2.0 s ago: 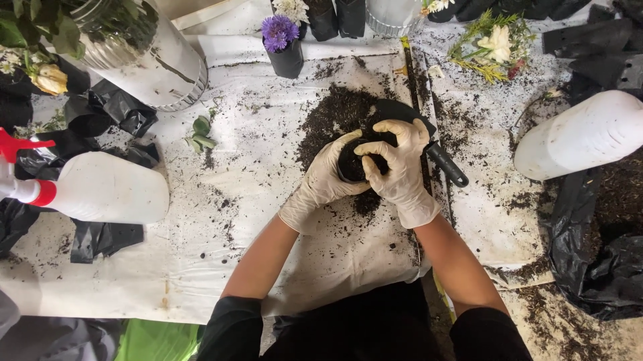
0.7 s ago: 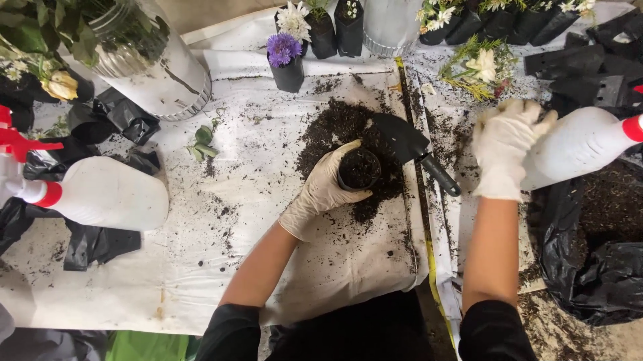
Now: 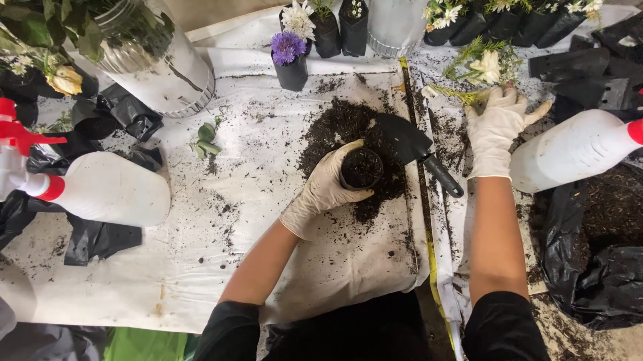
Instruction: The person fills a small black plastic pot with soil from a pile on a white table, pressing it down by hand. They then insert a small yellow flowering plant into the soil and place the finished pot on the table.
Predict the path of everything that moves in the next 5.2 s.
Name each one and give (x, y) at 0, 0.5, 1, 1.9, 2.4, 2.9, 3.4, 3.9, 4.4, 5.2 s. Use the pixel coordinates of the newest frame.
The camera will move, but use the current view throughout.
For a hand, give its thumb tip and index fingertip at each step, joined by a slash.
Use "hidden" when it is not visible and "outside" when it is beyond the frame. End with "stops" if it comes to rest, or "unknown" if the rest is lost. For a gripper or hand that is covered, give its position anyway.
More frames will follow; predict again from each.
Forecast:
small black plastic pot: (361, 168) (361, 168) (363, 167) (360, 170) (355, 172) (359, 172) (360, 171) (367, 186) (366, 187) (365, 182)
yellow-green plant sprig: (462, 95) (452, 93) (429, 120) (365, 150) (376, 156) (385, 161) (384, 157) (381, 159) (373, 167) (379, 152)
left hand: (371, 193)/(360, 143) (371, 193)/(361, 142) (372, 193)/(361, 142) (373, 197)/(361, 140) (370, 199)/(359, 142) (370, 196)/(359, 143) (373, 204)/(359, 142) (371, 213)/(364, 179) (371, 207)/(360, 181) (371, 196)/(363, 163)
right hand: (466, 107)/(488, 100) (467, 100)/(475, 105) (595, 98)/(508, 77) (430, 123)/(382, 120) (372, 161)/(369, 156) (419, 157)/(412, 131) (383, 194)/(370, 171) (382, 196)/(369, 174) (381, 198)/(371, 176) (375, 197)/(369, 173)

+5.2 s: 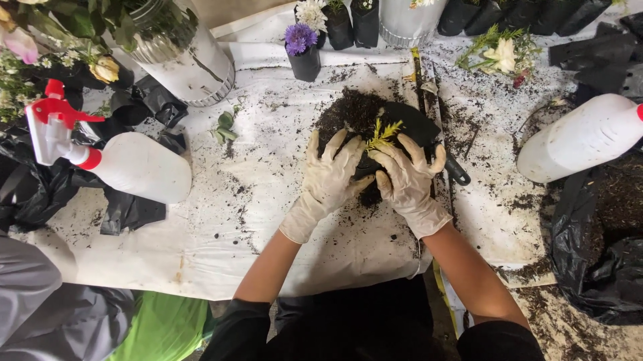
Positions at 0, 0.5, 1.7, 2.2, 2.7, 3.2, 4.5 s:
yellow-green plant sprig: (382, 135) (381, 137) (389, 141) (382, 144) (384, 144) (387, 149) (384, 157)
left hand: (372, 178)/(364, 145) (371, 181)/(362, 148) (373, 186)/(367, 146) (371, 182)/(364, 147) (361, 174)/(364, 171) (357, 171)/(363, 172) (360, 178)/(362, 184)
right hand: (376, 179)/(371, 156) (377, 180)/(374, 158) (378, 170)/(374, 149) (370, 174)/(370, 153) (366, 173)/(369, 162) (371, 164)/(378, 157) (369, 188)/(370, 174)

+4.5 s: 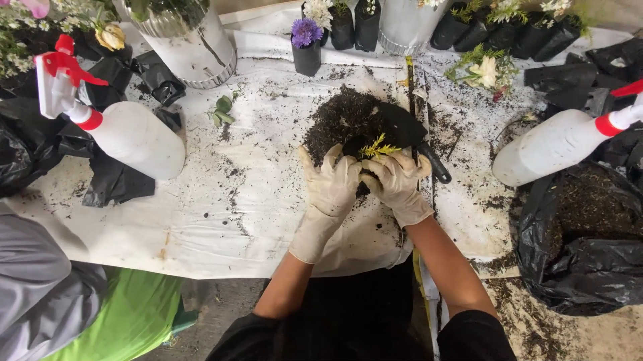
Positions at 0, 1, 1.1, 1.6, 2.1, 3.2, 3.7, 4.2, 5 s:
small black plastic pot: (360, 155) (361, 157) (361, 158) (360, 158) (363, 161) (366, 164) (364, 166) (362, 169) (360, 164)
yellow-green plant sprig: (378, 149) (381, 151) (382, 152) (379, 151) (380, 155) (377, 150) (379, 143) (335, 132) (348, 125)
left hand: (356, 165)/(357, 171) (359, 174)/(356, 174) (358, 172)/(356, 173) (349, 170)/(357, 173) (357, 172)/(359, 175) (360, 184)/(354, 150) (369, 185)/(357, 151) (358, 179)/(355, 158) (359, 177)/(354, 156)
right hand: (362, 178)/(364, 165) (371, 168)/(371, 164) (368, 170)/(366, 165) (377, 168)/(367, 170) (371, 166)/(370, 172) (353, 175)/(369, 164) (368, 176)/(363, 161) (366, 169)/(360, 156) (366, 169)/(362, 153)

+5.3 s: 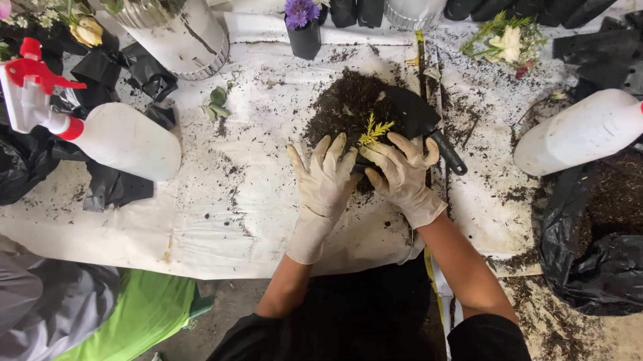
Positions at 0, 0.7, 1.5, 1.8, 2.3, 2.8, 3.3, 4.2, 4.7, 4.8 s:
small black plastic pot: (362, 159) (365, 146) (367, 153) (371, 156) stops
yellow-green plant sprig: (374, 131) (376, 130) (380, 136) (382, 140) (380, 128) (380, 127) (391, 129) (386, 127) (386, 134) (388, 135)
left hand: (360, 172)/(354, 149) (357, 160)/(363, 160) (355, 165)/(361, 169) (365, 165)/(358, 169) (371, 178)/(362, 146) (374, 184)/(362, 136) (366, 182)/(370, 131) (365, 179)/(360, 138) (361, 180)/(357, 145) (361, 177)/(357, 147)
right hand: (368, 162)/(375, 141) (362, 166)/(372, 151) (360, 183)/(368, 164) (365, 182)/(372, 165) (374, 174)/(381, 140) (367, 172)/(379, 135) (361, 173)/(384, 132) (361, 175)/(384, 141) (366, 175)/(386, 145) (370, 170)/(387, 148)

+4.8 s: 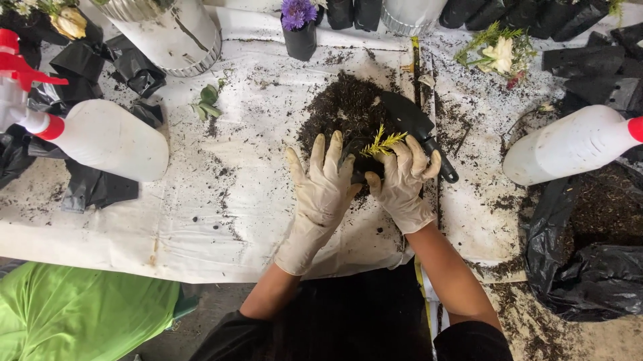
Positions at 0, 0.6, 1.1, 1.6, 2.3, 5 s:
small black plastic pot: (365, 164) (361, 173) (363, 171) (365, 159) (347, 153) (277, 145)
yellow-green plant sprig: (383, 142) (374, 146) (377, 153) (380, 130) (350, 130) (274, 141)
left hand: (355, 183)/(352, 153) (358, 171)/(354, 148) (353, 180)/(353, 166) (373, 192)/(349, 137) (361, 178)/(333, 130) (302, 171)/(268, 127)
right hand: (364, 178)/(382, 155) (373, 180)/(381, 158) (380, 179)/(379, 167) (392, 182)/(389, 161) (402, 169)/(393, 140) (346, 46)/(314, 42)

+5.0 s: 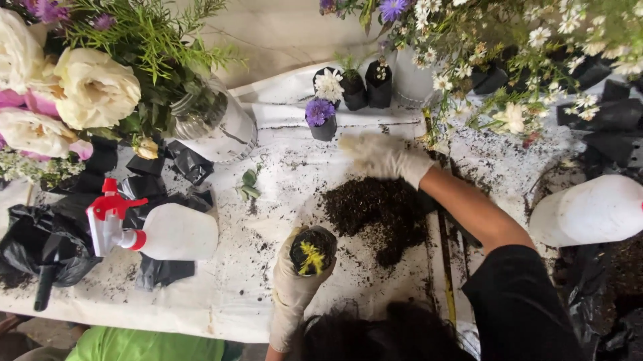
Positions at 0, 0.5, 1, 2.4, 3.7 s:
small black plastic pot: (313, 251) (318, 242) (329, 203) (363, 130) (365, 127)
yellow-green plant sprig: (311, 258) (310, 250) (322, 201) (368, 103) (367, 99)
black hand trowel: (432, 204) (432, 204) (432, 204) (432, 204) (452, 205)
left hand: (335, 258)/(304, 222) (339, 254)/(308, 216) (361, 218)/(324, 181) (373, 150)/(348, 126) (382, 210)/(377, 194)
right hand: (365, 133)/(337, 137) (359, 168)/(333, 169) (352, 200)/(334, 183) (445, 263)/(430, 214) (465, 232)/(475, 218)

